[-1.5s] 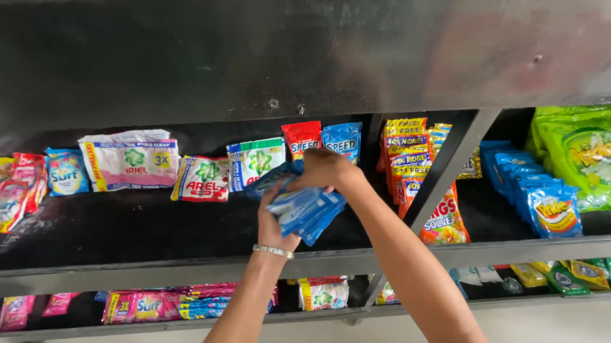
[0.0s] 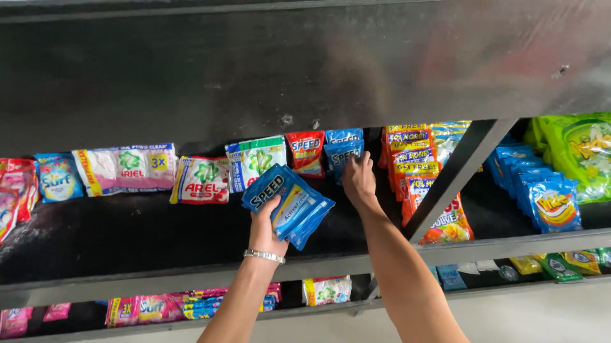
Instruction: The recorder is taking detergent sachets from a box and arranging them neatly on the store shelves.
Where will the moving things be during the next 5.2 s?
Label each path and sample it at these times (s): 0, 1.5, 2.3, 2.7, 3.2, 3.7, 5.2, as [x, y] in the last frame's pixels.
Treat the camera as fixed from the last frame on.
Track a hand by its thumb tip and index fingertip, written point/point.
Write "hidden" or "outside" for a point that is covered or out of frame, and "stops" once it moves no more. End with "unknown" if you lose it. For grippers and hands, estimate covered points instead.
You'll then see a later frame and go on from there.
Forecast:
bunch of blue Speed sachets: [288, 205] [280, 208] [297, 206] [289, 207] [287, 211] [293, 205] [317, 211]
blue Speed detergent sachet: [344, 160] hidden [342, 146] [342, 146] [342, 146] [342, 146] hidden
blue Speed detergent sachet: hidden [316, 138] [354, 166] hidden hidden hidden hidden
blue Speed detergent sachet: hidden hidden [296, 185] [336, 171] [350, 181] hidden hidden
left hand: [277, 196]/[270, 188] [262, 195]/[264, 186] [283, 188]/[270, 178] [285, 194]/[266, 188] [281, 198]/[260, 190] [282, 196]/[270, 191] [301, 200]/[291, 196]
right hand: [345, 168]/[351, 157] [335, 135]/[337, 131] [296, 170]/[313, 156] [338, 166]/[345, 153] [330, 172]/[348, 154] [342, 176]/[348, 169] [335, 202]/[341, 199]

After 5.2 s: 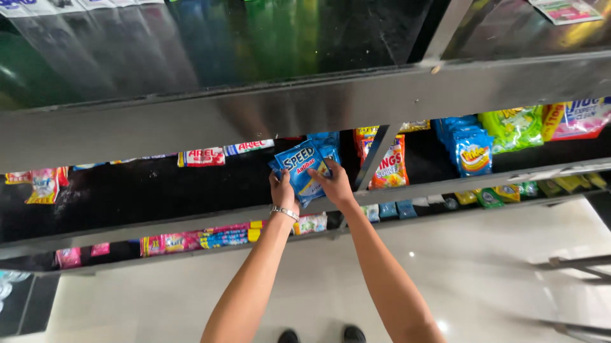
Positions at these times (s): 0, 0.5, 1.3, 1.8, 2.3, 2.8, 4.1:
bunch of blue Speed sachets: [296, 179] [272, 172] [322, 159] [332, 174] [328, 157] [333, 163] hidden
blue Speed detergent sachet: [304, 167] [321, 166] hidden hidden hidden hidden hidden
left hand: [285, 168]/[277, 163] [267, 176]/[263, 175] [318, 170]/[301, 157] [324, 156]/[321, 152] [322, 139]/[319, 135] [320, 243]/[312, 242] outside
right hand: [309, 172]/[315, 168] [325, 166]/[329, 161] [324, 168]/[338, 149] [333, 148]/[342, 145] [336, 133]/[346, 128] [388, 299]/[386, 282] outside

